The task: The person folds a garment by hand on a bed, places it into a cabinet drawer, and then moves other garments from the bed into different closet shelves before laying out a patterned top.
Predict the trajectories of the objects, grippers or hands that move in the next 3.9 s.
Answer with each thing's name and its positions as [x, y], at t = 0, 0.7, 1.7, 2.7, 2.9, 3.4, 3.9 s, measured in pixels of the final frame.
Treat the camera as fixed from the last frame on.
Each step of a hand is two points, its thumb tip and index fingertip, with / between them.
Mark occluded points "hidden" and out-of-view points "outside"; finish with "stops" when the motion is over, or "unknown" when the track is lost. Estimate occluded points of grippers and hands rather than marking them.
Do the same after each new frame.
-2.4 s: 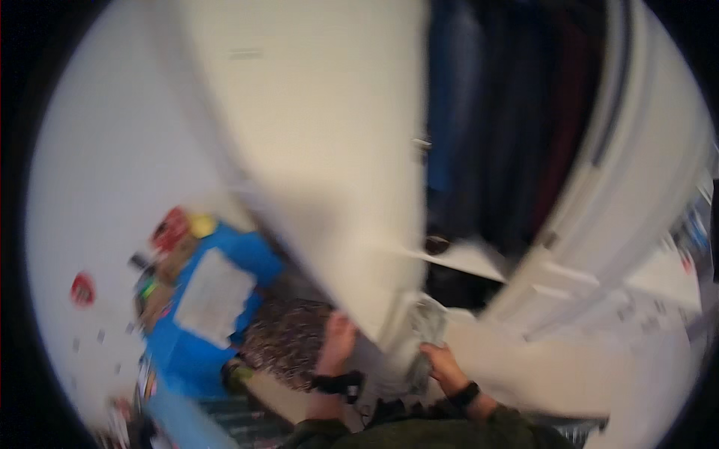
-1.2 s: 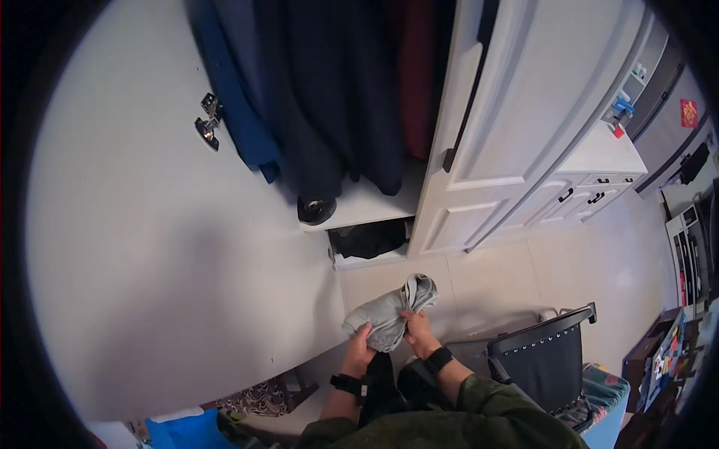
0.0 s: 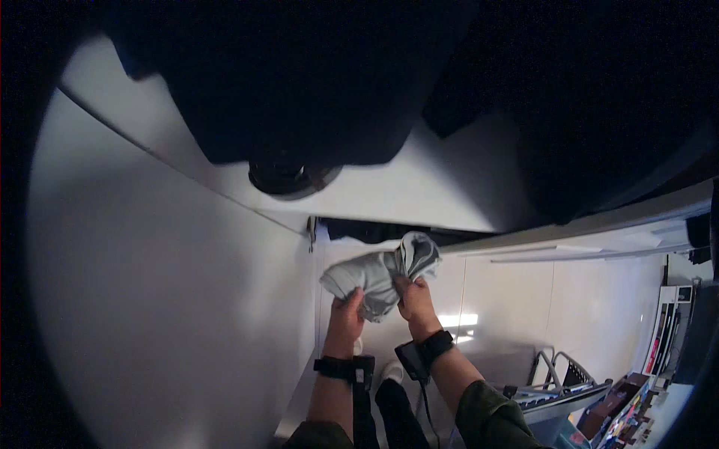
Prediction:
left hand: [359, 287]/[360, 275] [364, 377]/[375, 376] outside unknown
right hand: [396, 290]/[391, 280] [370, 369]/[362, 364] unknown

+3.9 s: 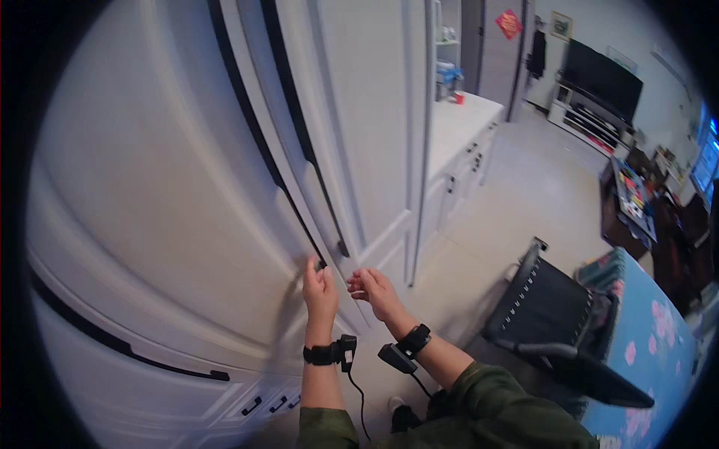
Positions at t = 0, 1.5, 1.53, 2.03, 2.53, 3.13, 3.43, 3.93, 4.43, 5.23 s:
full-length white wardrobe door: [174, 191] hidden hidden hidden hidden hidden hidden hidden [153, 224] [153, 224]
folded cream polka-dot garment: hidden outside outside outside outside outside outside outside outside [407, 420]
left hand: [326, 270]/[319, 260] [581, 442]/[577, 445] [582, 442]/[578, 444] [577, 445]/[570, 447] outside [577, 446]/[572, 444] outside/[579, 448] outside/[578, 445] outside [438, 433]/[431, 428]
right hand: [360, 271]/[352, 276] outside outside outside outside outside outside outside outside/[545, 448] [422, 413]/[422, 420]

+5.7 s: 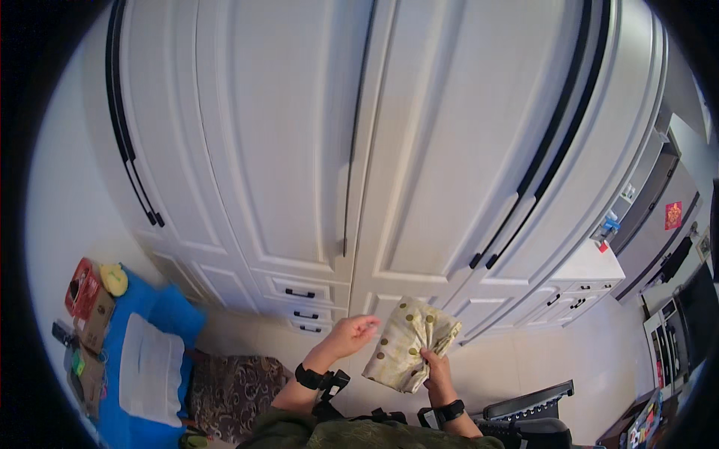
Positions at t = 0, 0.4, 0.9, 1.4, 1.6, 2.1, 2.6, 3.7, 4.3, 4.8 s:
white wardrobe door, shorter panel: [283, 135] [285, 125] [274, 116] [231, 126] [204, 123] [153, 108] stops
folded cream polka-dot garment: [410, 343] [375, 305] [376, 309] [338, 296] [318, 302] [294, 312] [291, 252] [278, 100] [300, 61] [302, 64]
left hand: [372, 331]/[377, 322] [351, 244]/[343, 226] [334, 268]/[331, 266] [291, 311]/[292, 310] [285, 321]/[286, 322] [206, 339]/[204, 336] [308, 299]/[276, 265] [241, 115]/[248, 108] [256, 68]/[245, 64] [280, 104]/[280, 87]
right hand: [424, 350]/[421, 341] [385, 305]/[383, 303] [392, 304]/[386, 297] [356, 290]/[345, 281] [326, 292]/[315, 288] [299, 302]/[291, 303] [302, 241]/[293, 247] [326, 93]/[317, 78] [346, 53]/[359, 49] [320, 79]/[326, 66]

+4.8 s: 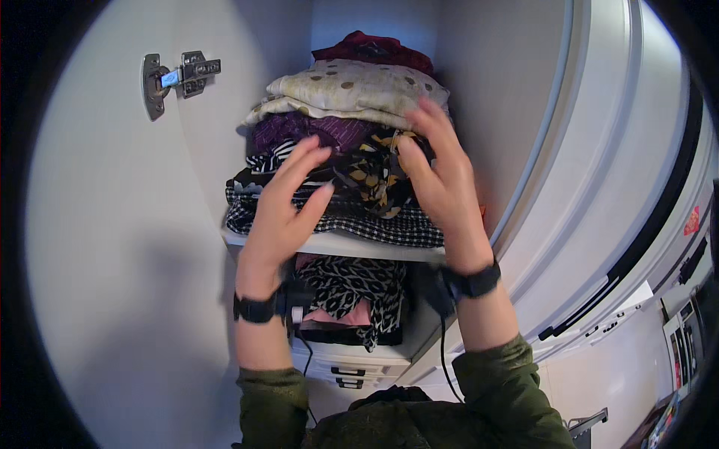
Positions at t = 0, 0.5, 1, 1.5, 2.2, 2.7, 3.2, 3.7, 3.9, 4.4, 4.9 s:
black-and-white patterned top: [354, 287] [354, 287] [346, 285] [374, 325] [374, 363] outside outside hidden hidden hidden hidden
left hand: [329, 185]/[324, 149] [365, 321]/[365, 310] [375, 312]/[371, 305] [343, 366]/[338, 332] outside outside unknown
right hand: [406, 142]/[411, 112] [390, 319]/[387, 308] [380, 312]/[376, 307] [384, 324]/[393, 299] [400, 320]/[386, 316] outside/[393, 448] outside unknown

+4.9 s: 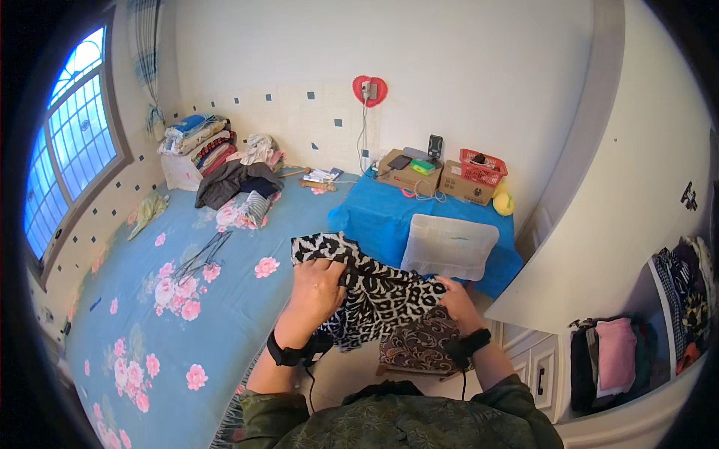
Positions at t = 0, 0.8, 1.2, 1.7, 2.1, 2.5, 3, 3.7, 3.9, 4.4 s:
black-and-white patterned top: [371, 297] [361, 339] [382, 323] [413, 313] [386, 310] [373, 326] [380, 323] [302, 324] [265, 313] [216, 258]
left hand: [336, 282]/[339, 266] [345, 302]/[363, 288] [330, 313]/[346, 303] [349, 340]/[344, 333] [307, 288]/[303, 288] [275, 285]/[275, 281] [271, 291]/[275, 289] [225, 319]/[228, 319] [204, 322]/[205, 323] [152, 285]/[151, 286]
right hand: [442, 295]/[436, 273] [369, 312]/[363, 288] [429, 264]/[428, 256] [459, 237]/[459, 230] [468, 243]/[470, 243] [459, 278]/[463, 278] [460, 264]/[464, 268] [383, 256]/[387, 261] [349, 252]/[354, 254] [293, 210]/[298, 207]

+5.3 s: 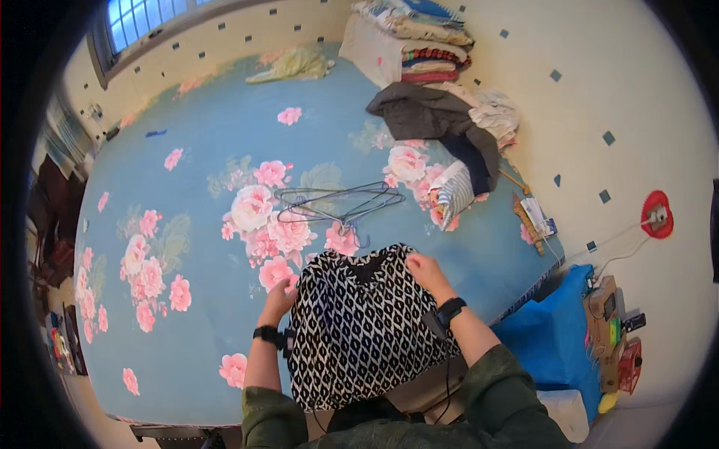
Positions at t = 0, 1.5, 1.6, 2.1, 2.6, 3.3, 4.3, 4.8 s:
black-and-white patterned top: [362, 328] [366, 317] [362, 317] [365, 320] [365, 319] [362, 295] [371, 308] [372, 314]
left hand: [290, 289]/[283, 279] [334, 292]/[331, 282] [331, 290]/[329, 283] [306, 273]/[302, 267] [325, 269]/[320, 265] [304, 235]/[299, 226] [330, 388]/[317, 387] [316, 397]/[313, 396]
right hand: [405, 258]/[404, 259] [397, 315]/[395, 311] [399, 324]/[398, 319] [440, 295]/[448, 289] [391, 251]/[396, 247] [398, 231]/[400, 226] [447, 353]/[447, 354] [458, 355]/[459, 356]

